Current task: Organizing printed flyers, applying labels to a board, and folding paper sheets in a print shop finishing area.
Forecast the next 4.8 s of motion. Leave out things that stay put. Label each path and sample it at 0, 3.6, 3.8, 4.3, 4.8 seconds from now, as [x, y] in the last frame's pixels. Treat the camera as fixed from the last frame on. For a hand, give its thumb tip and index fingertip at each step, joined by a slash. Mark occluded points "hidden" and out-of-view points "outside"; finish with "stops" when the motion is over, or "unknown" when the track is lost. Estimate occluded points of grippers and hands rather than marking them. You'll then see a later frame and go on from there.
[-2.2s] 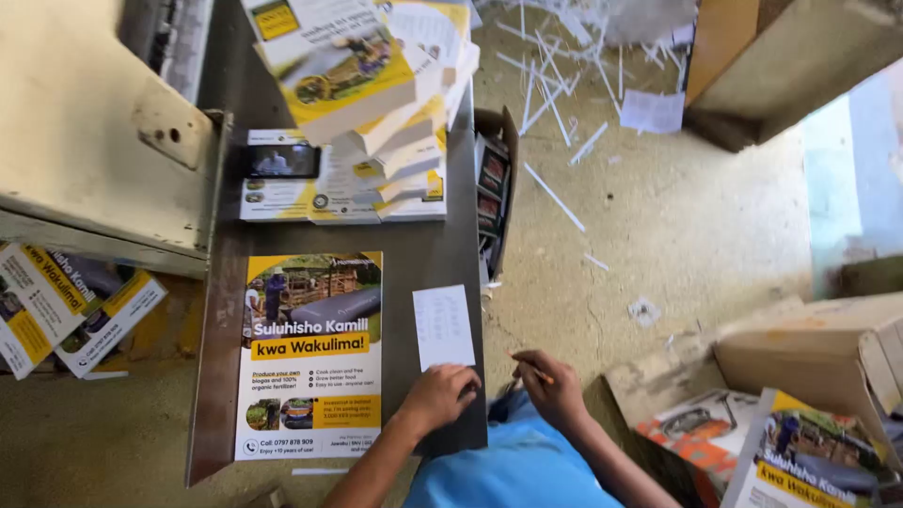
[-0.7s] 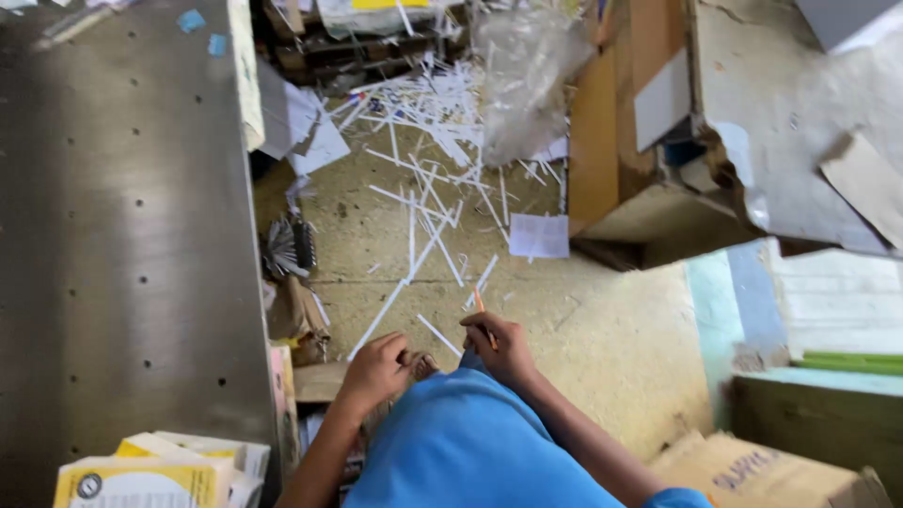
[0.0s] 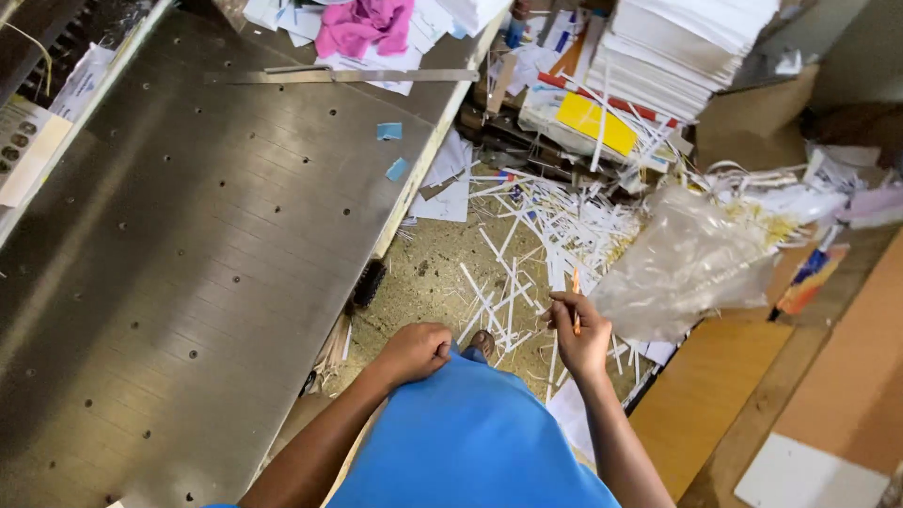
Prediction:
orange pen: [576, 301] [757, 76] [686, 104] [461, 193] [361, 427]
large yellow paper sheet: [598, 124] [739, 58] [632, 95] [434, 272] outside
left hand: [448, 357]/[438, 355] [415, 395]/[405, 390] [409, 402]/[399, 401] [445, 329]/[417, 347] outside
right hand: [557, 304]/[551, 296] [742, 68]/[746, 80] [653, 111]/[668, 115] [455, 215]/[458, 212] [376, 462]/[375, 456]

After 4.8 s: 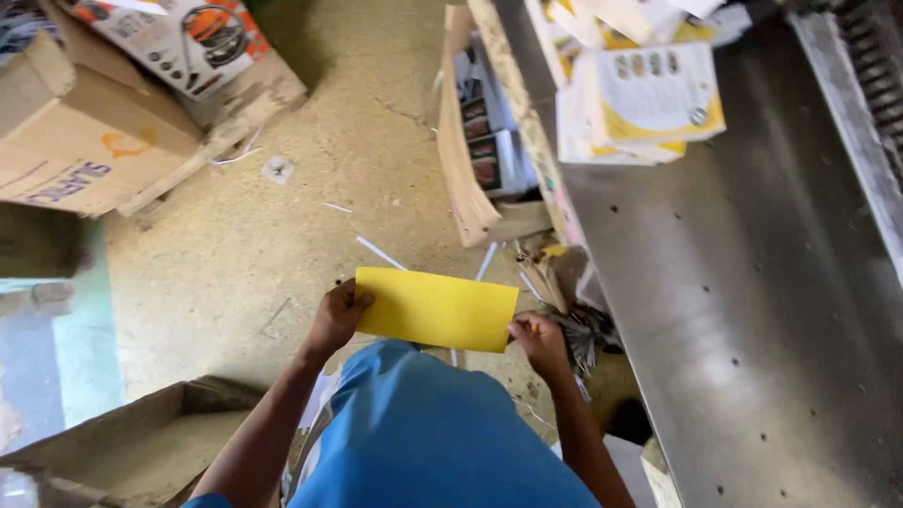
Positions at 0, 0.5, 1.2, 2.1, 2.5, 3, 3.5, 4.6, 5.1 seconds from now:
orange pen: [545, 342] [445, 92] outside outside outside hidden hidden hidden hidden
large yellow paper sheet: [435, 310] [314, 86] outside outside outside outside outside outside hidden
left hand: [379, 296]/[377, 296] [235, 83]/[239, 91] outside outside outside outside outside outside outside
right hand: [508, 325]/[512, 327] [456, 57]/[439, 68] outside outside outside outside outside outside unknown

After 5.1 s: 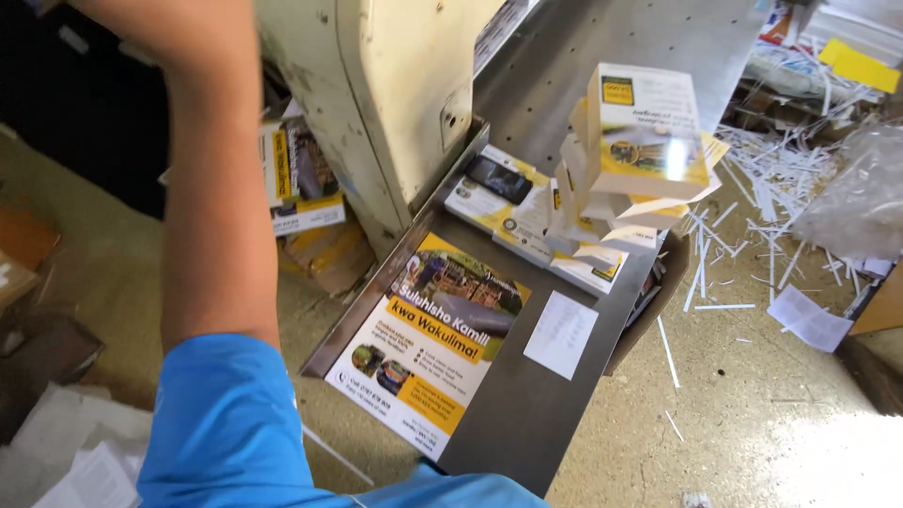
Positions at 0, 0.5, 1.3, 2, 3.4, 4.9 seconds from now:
narrow yellow paper strip: outside [640, 506] [567, 427] [557, 423] [572, 440] [577, 439]
left hand: [429, 104]/[422, 128] [501, 154]/[481, 166] [556, 468]/[576, 434] [567, 469]/[577, 433] [567, 464]/[582, 434] [562, 462]/[581, 434]

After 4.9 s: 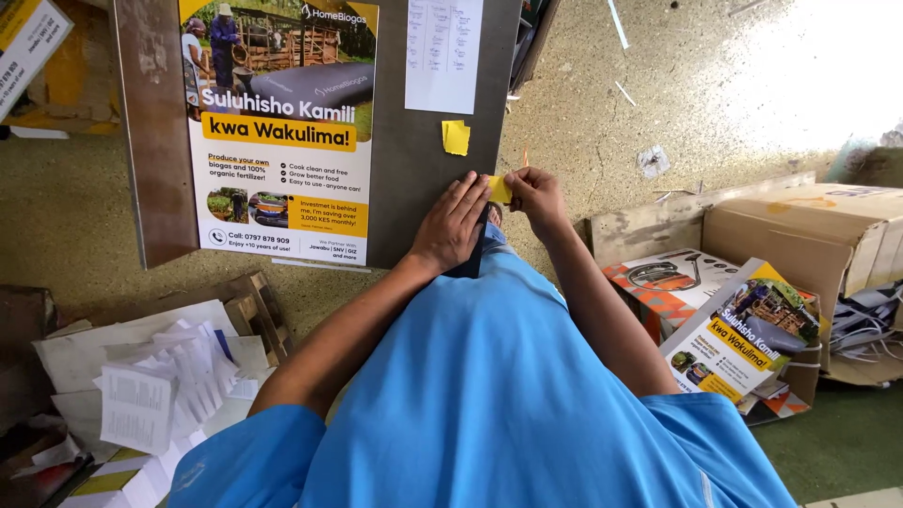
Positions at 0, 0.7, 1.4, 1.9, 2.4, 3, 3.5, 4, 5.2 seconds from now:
orange pen: [526, 161] [519, 164] [509, 169] [442, 181] [445, 209] [442, 208] [442, 209] [442, 209] [452, 271]
narrow yellow paper strip: [494, 189] [483, 192] [409, 217] [400, 231] [408, 226] [411, 224] [410, 226] [411, 225] [416, 275]
small yellow paper square: hidden [514, 209] [455, 141] stops
left hand: [482, 222]/[490, 187] [479, 223]/[482, 189] [407, 237]/[409, 228] [418, 256]/[399, 239] [428, 252]/[411, 232] [428, 254]/[414, 231] [426, 254]/[414, 234] [428, 253]/[414, 233] [414, 266]/[419, 267]
right hand: [506, 175]/[508, 181] [518, 196]/[522, 203] [511, 162]/[492, 150] [425, 189]/[419, 186] [415, 221]/[413, 222] [422, 218]/[420, 219] [420, 219]/[416, 221] [422, 218]/[417, 220] [419, 271]/[409, 273]

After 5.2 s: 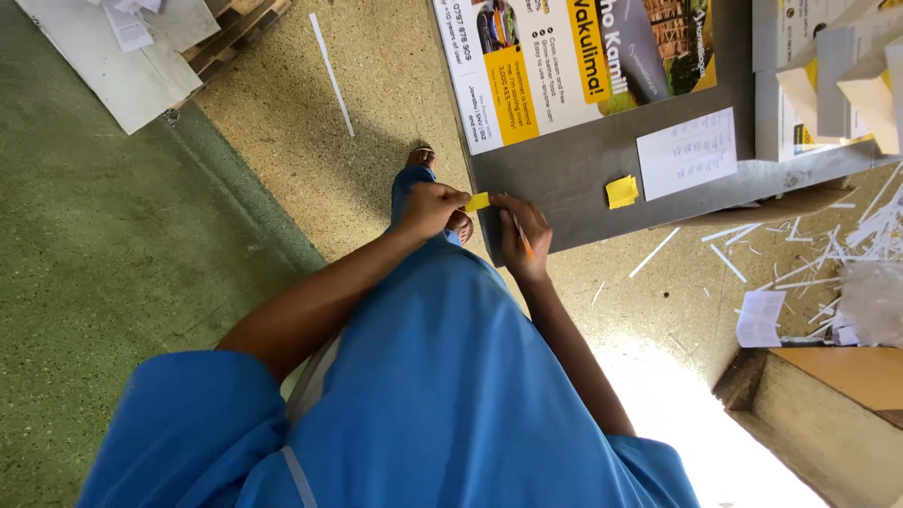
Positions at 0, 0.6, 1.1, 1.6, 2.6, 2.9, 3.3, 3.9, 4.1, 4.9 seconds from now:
orange pen: [523, 240] [530, 242] hidden hidden [609, 142] [643, 121] [643, 203] [712, 165] [704, 161] [727, 155]
narrow yellow paper strip: [477, 202] outside outside hidden hidden hidden hidden hidden hidden hidden
left hand: [469, 192]/[467, 198] outside outside outside [468, 102]/[469, 93] [501, 131]/[519, 124] [573, 146]/[587, 139] [611, 153]/[650, 137] [608, 150]/[652, 137] [616, 148]/[655, 135]
right hand: [506, 207]/[500, 198] [543, 200]/[557, 187] [527, 245]/[536, 244] unknown

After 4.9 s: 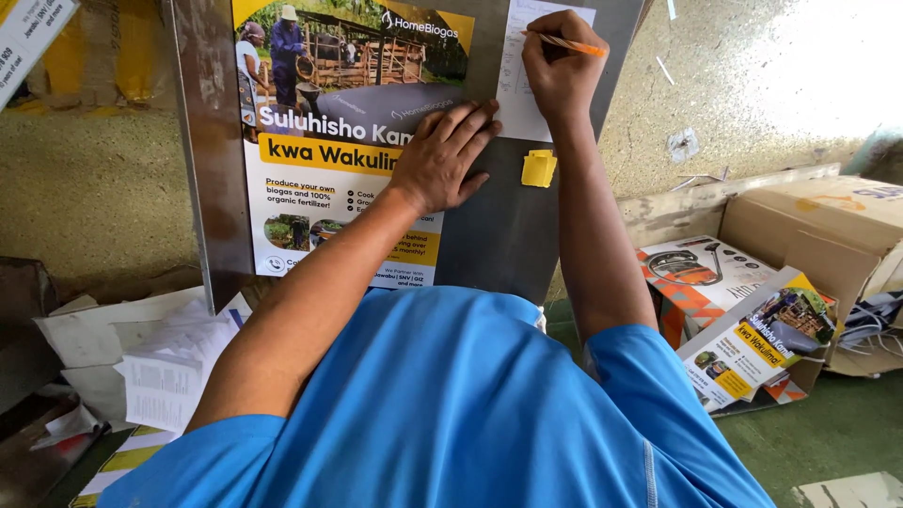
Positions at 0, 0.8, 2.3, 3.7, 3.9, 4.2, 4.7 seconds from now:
orange pen: [567, 44] [559, 99] outside stops
stack of large printed flyers: [353, 155] [353, 155] [353, 155] [299, 204] [299, 326] [341, 347] [347, 339]
left hand: [490, 173]/[498, 122] [487, 175]/[499, 122] [475, 161]/[499, 132] [224, 246]/[173, 211] [224, 353]/[200, 329] [263, 361]/[246, 338] [261, 351]/[243, 336]
right hand: [535, 32]/[530, 33] [525, 93]/[521, 95] [508, 140]/[517, 132] [466, 287]/[470, 276] [483, 354]/[469, 337] [477, 377]/[476, 347] [491, 371]/[500, 352]

